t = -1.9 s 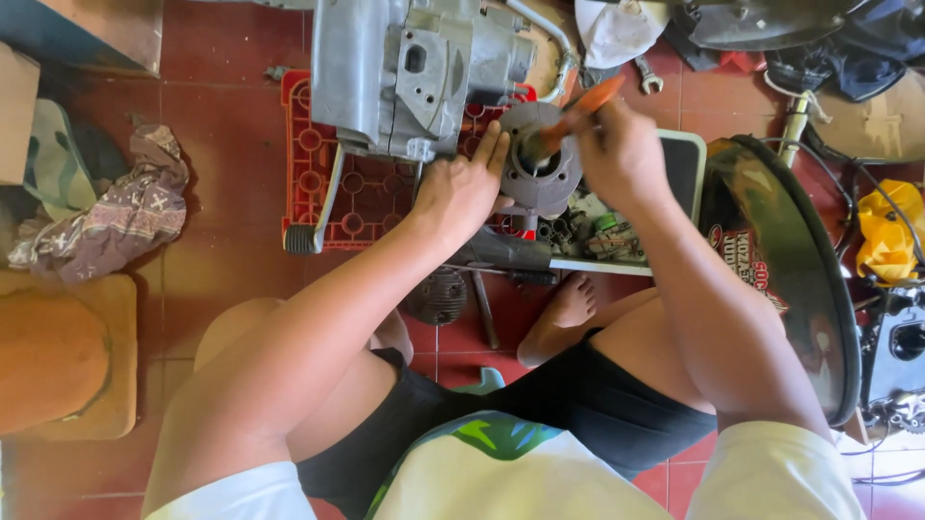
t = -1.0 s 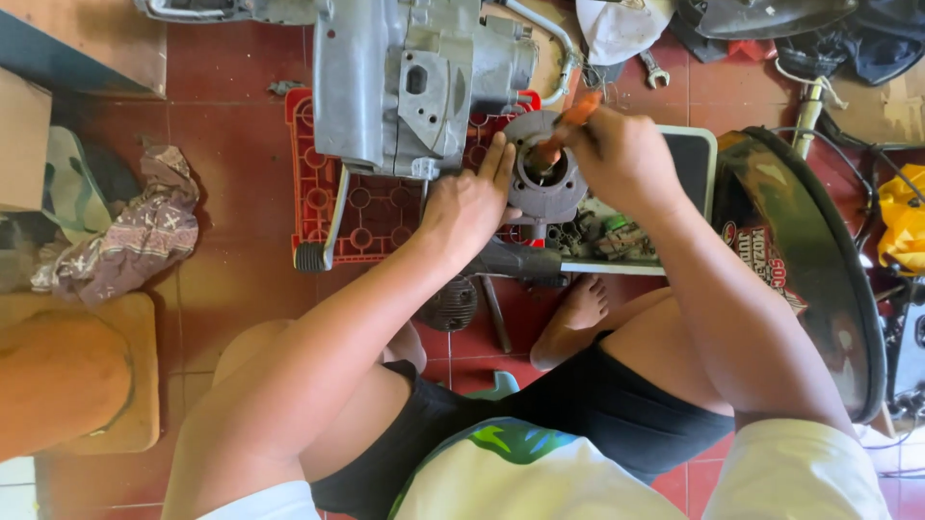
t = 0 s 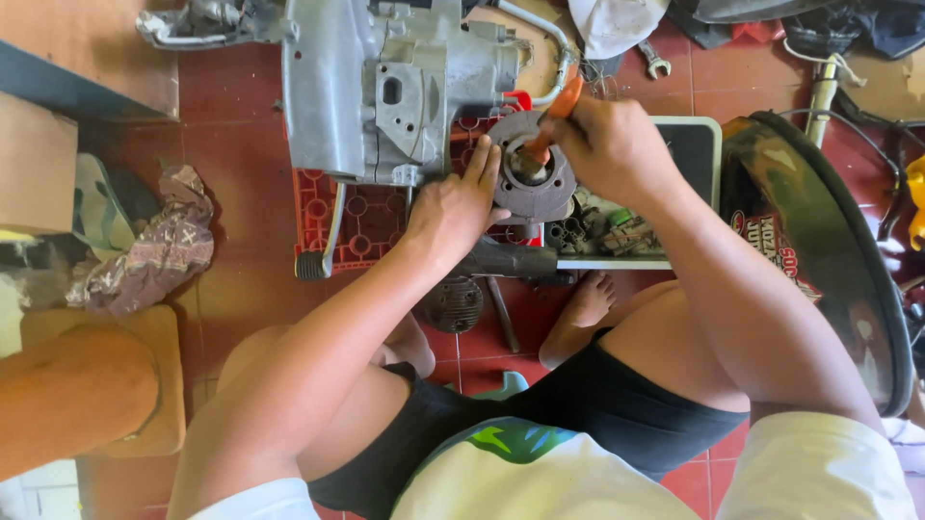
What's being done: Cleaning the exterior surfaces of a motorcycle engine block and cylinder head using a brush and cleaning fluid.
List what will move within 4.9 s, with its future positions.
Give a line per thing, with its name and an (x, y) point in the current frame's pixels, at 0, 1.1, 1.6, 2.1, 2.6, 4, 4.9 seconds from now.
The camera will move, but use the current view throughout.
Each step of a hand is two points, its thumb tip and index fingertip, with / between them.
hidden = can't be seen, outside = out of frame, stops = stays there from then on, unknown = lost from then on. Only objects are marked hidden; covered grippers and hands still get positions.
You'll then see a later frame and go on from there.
orange-handled paintbrush: (551, 124) (527, 184) (571, 141) (534, 162) (542, 128) (540, 129) (549, 119)
right hand: (549, 141)/(543, 149) (544, 183)/(521, 162) (580, 155)/(571, 133) (538, 169)/(540, 162) (535, 151)/(535, 148) (545, 136)/(546, 124) (552, 124)/(554, 116)

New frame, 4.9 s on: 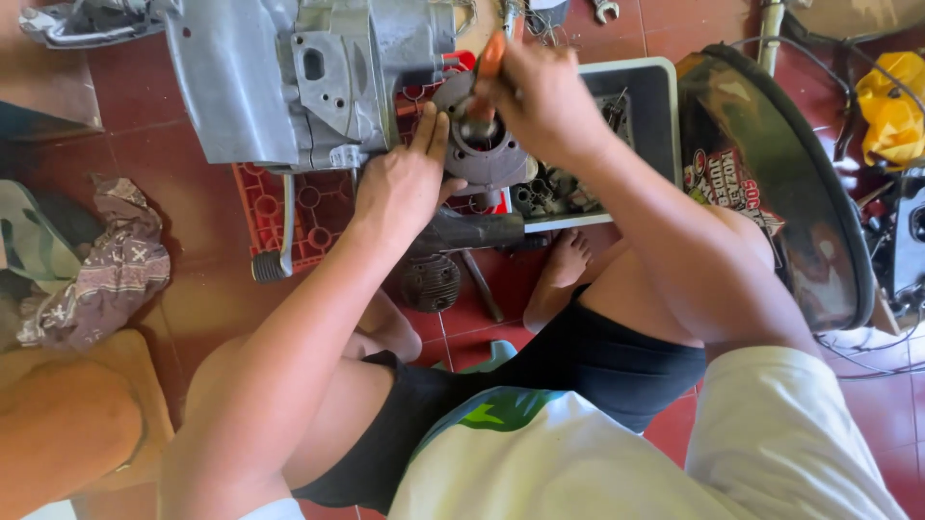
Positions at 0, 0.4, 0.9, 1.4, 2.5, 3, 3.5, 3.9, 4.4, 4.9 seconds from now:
orange-handled paintbrush: (487, 79) (501, 78) (470, 109) (488, 102) (472, 130) (481, 104) (473, 145) (472, 161) (471, 159) (523, 101)
right hand: (490, 85)/(492, 75) (503, 83)/(502, 79) (474, 115)/(476, 99) (487, 121)/(493, 116) (480, 134)/(483, 129) (488, 110)/(487, 101) (481, 144)/(481, 139) (473, 163)/(468, 154) (487, 157)/(466, 140) (551, 109)/(538, 91)

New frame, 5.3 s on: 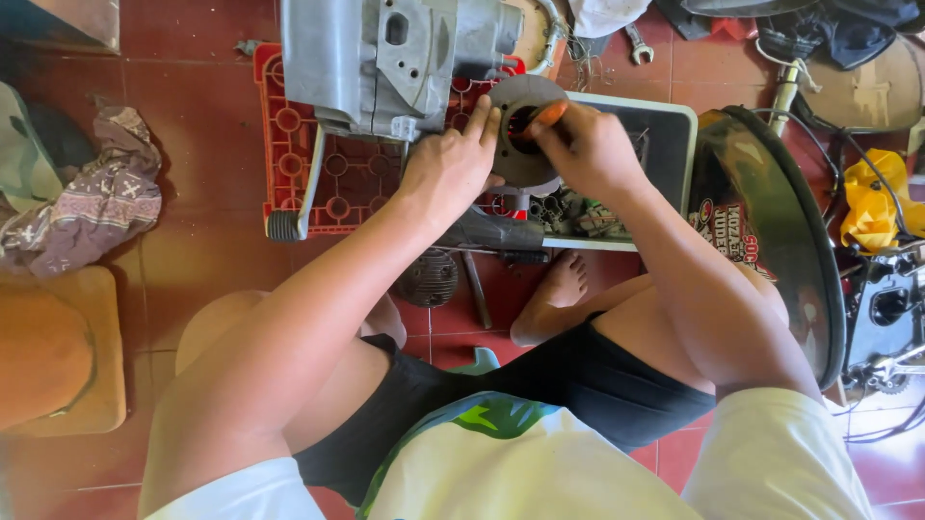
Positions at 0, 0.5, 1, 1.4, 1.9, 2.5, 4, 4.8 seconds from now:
orange-handled paintbrush: (542, 121) (559, 119) (542, 112) (563, 102) (518, 144) (543, 123) (575, 99) (552, 122)
left hand: (502, 169)/(489, 103) (499, 173)/(488, 105) (496, 176)/(489, 113) (494, 180)/(489, 111) (492, 177)/(487, 110) (493, 167)/(487, 103) (495, 171)/(490, 105) (500, 210)/(496, 153)
right hand: (550, 128)/(550, 120) (562, 119)/(558, 116) (538, 115)/(549, 112) (562, 107)/(571, 112) (528, 144)/(521, 132) (557, 132)/(550, 120) (590, 110)/(590, 86) (532, 125)/(539, 107)

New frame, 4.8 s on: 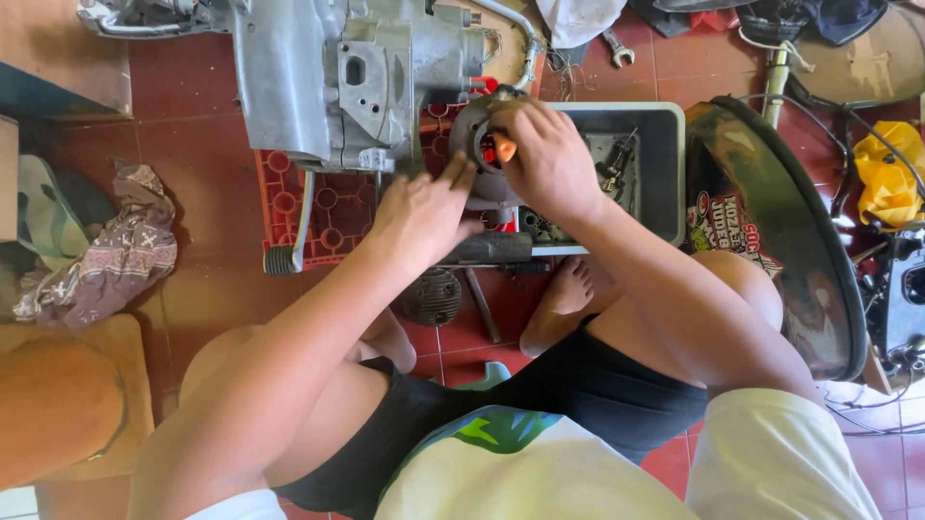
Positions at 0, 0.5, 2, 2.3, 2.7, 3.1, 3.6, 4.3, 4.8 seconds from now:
orange-handled paintbrush: (506, 131) (464, 175) (508, 119) (480, 149) (528, 111) (517, 131) (539, 131) (518, 105) (562, 108)
left hand: (476, 220)/(467, 166) (474, 261)/(470, 204) (463, 256)/(465, 188) (457, 260)/(464, 184) (455, 256)/(460, 181) (454, 259)/(463, 184) (454, 259)/(464, 185) (455, 254)/(457, 181) (453, 262)/(465, 188)
right hand: (486, 137)/(493, 119) (456, 188)/(450, 170) (501, 128)/(494, 122) (472, 161)/(468, 150) (523, 127)/(525, 119) (507, 151)/(520, 144) (521, 158)/(527, 142) (501, 112)/(504, 98) (532, 134)/(568, 130)

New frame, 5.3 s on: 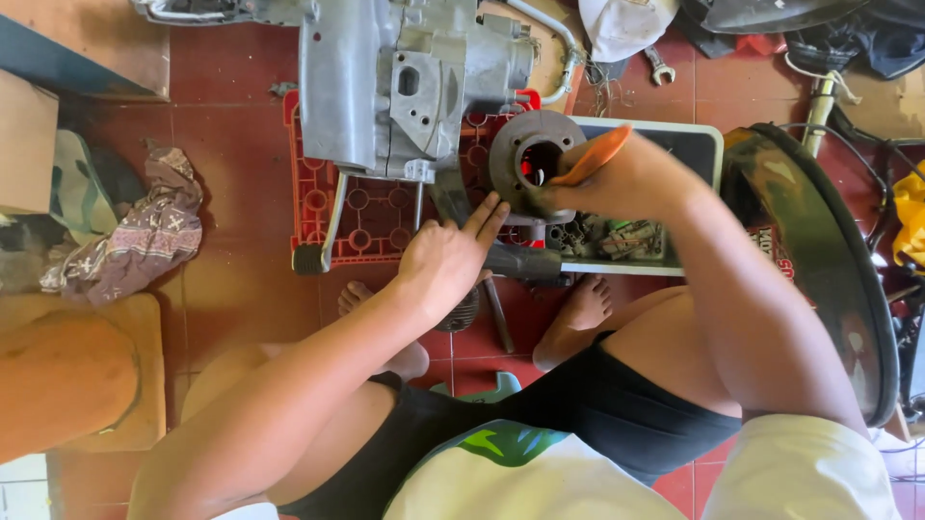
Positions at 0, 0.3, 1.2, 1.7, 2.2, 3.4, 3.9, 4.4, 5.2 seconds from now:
orange-handled paintbrush: (581, 168) (570, 151) (571, 175) (533, 205) (546, 176) (576, 141) (626, 148) (578, 196) (597, 166)
left hand: (482, 276)/(501, 207) (482, 275)/(500, 204) (476, 270)/(494, 201) (477, 273)/(493, 216) (475, 276)/(488, 224) (480, 283)/(491, 232) (480, 282)/(494, 230) (482, 279)/(495, 228) (476, 287)/(492, 239)
right hand: (553, 202)/(584, 198) (550, 151)/(575, 150) (550, 207)/(574, 196) (518, 219)/(539, 204) (532, 178)/(549, 169) (567, 154)/(573, 149) (597, 167)/(624, 166) (555, 222)/(580, 208) (572, 197)/(597, 187)

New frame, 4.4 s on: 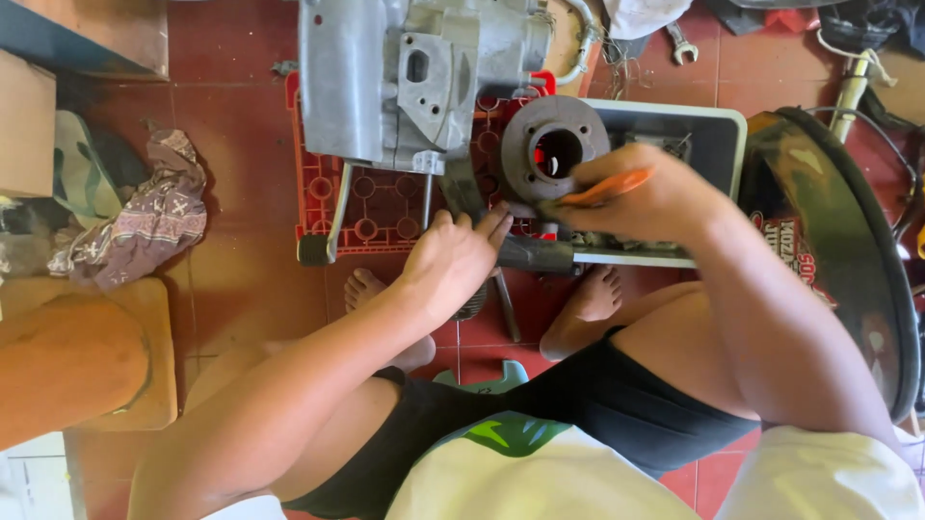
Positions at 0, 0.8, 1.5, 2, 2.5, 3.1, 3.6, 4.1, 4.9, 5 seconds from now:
orange-handled paintbrush: (593, 194) (613, 162) (618, 162) (523, 209) (528, 115) (606, 153) (531, 166) (647, 91) (541, 178) (584, 162)
right hand: (567, 220)/(594, 206) (586, 194)/(613, 184) (590, 198)/(612, 181) (525, 206)/(538, 192) (550, 148)/(561, 132) (579, 172)/(606, 161) (522, 173)/(520, 158) (619, 95)/(634, 82) (535, 205)/(533, 193) (577, 197)/(582, 191)

